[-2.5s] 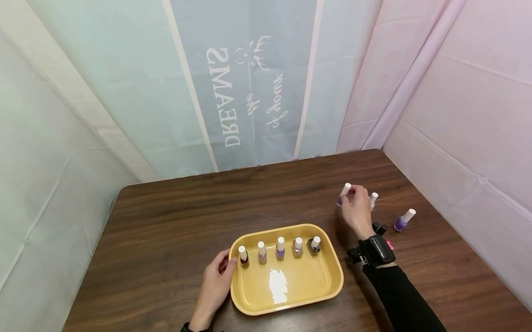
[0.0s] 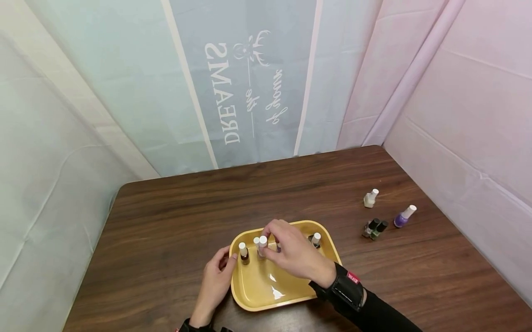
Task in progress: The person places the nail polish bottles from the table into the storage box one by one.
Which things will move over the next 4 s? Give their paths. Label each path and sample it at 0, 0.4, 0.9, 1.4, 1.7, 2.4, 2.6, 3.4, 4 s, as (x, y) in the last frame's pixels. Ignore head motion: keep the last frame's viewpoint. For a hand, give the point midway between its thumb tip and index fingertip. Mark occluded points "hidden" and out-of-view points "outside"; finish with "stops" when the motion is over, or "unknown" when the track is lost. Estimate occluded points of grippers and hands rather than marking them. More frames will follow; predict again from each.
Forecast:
light purple nail polish bottle with white cap: (263, 246) (258, 260) (255, 269) (249, 278) (248, 282) stops
right hand: (265, 249) (261, 264) (256, 273) (253, 283) (251, 287) (251, 288) (252, 287) (257, 285) (265, 277)

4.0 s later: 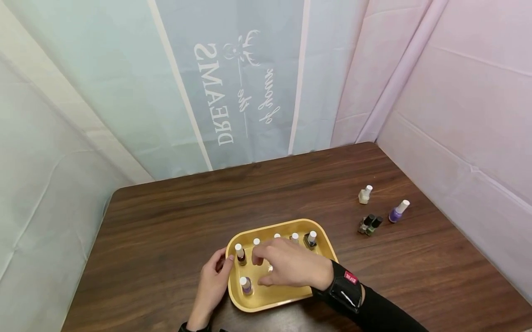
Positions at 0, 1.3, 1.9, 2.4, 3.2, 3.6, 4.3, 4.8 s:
right hand: (262, 279) (374, 189) (414, 181) (414, 195) (408, 207) stops

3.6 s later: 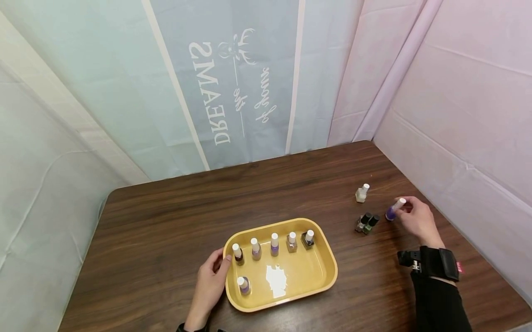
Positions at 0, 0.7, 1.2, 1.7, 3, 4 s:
purple nail polish bottle with white cap: (395, 210) (394, 210) (395, 210) (396, 208) (400, 201) (383, 201)
right hand: (403, 206) (402, 206) (402, 205) (404, 203) (409, 196) (387, 196)

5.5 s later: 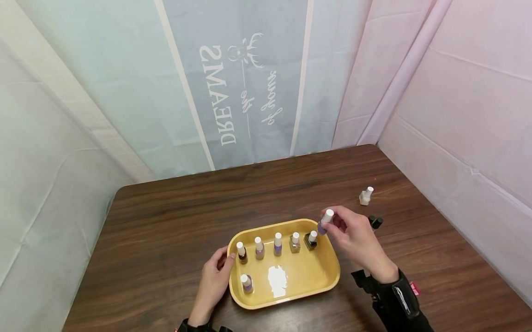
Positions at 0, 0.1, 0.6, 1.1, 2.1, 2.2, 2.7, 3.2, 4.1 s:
purple nail polish bottle with white cap: (325, 222) (320, 225) (300, 237) (286, 242) (267, 261) (266, 264) (266, 270) (265, 275) (265, 276)
right hand: (329, 224) (324, 226) (303, 240) (287, 246) (266, 266) (266, 267) (268, 274) (268, 279) (269, 279)

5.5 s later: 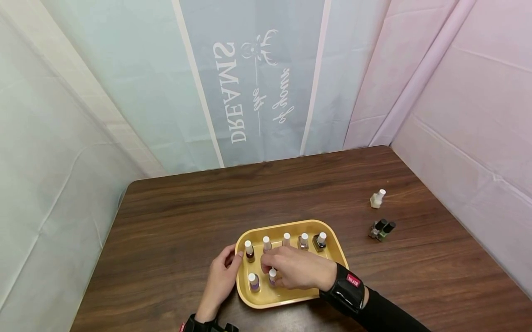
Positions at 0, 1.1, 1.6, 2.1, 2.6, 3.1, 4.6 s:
right hand: (276, 282) (311, 244) (355, 215) (393, 211) (399, 223) (395, 228) (395, 229)

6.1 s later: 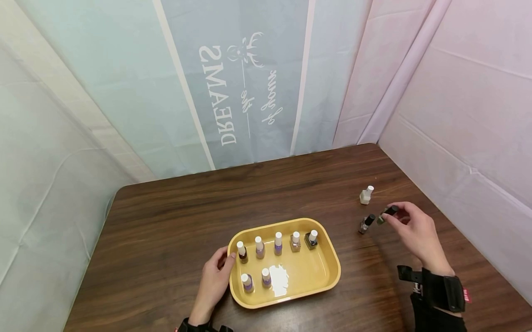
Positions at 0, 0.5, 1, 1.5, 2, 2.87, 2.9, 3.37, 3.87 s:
green nail polish bottle with black cap: (387, 215) (377, 213) (354, 219) (328, 228) (301, 240) (281, 256) (281, 256) (278, 262) (275, 267)
right hand: (395, 213) (382, 212) (360, 219) (335, 228) (305, 241) (283, 260) (283, 261) (280, 265) (278, 270)

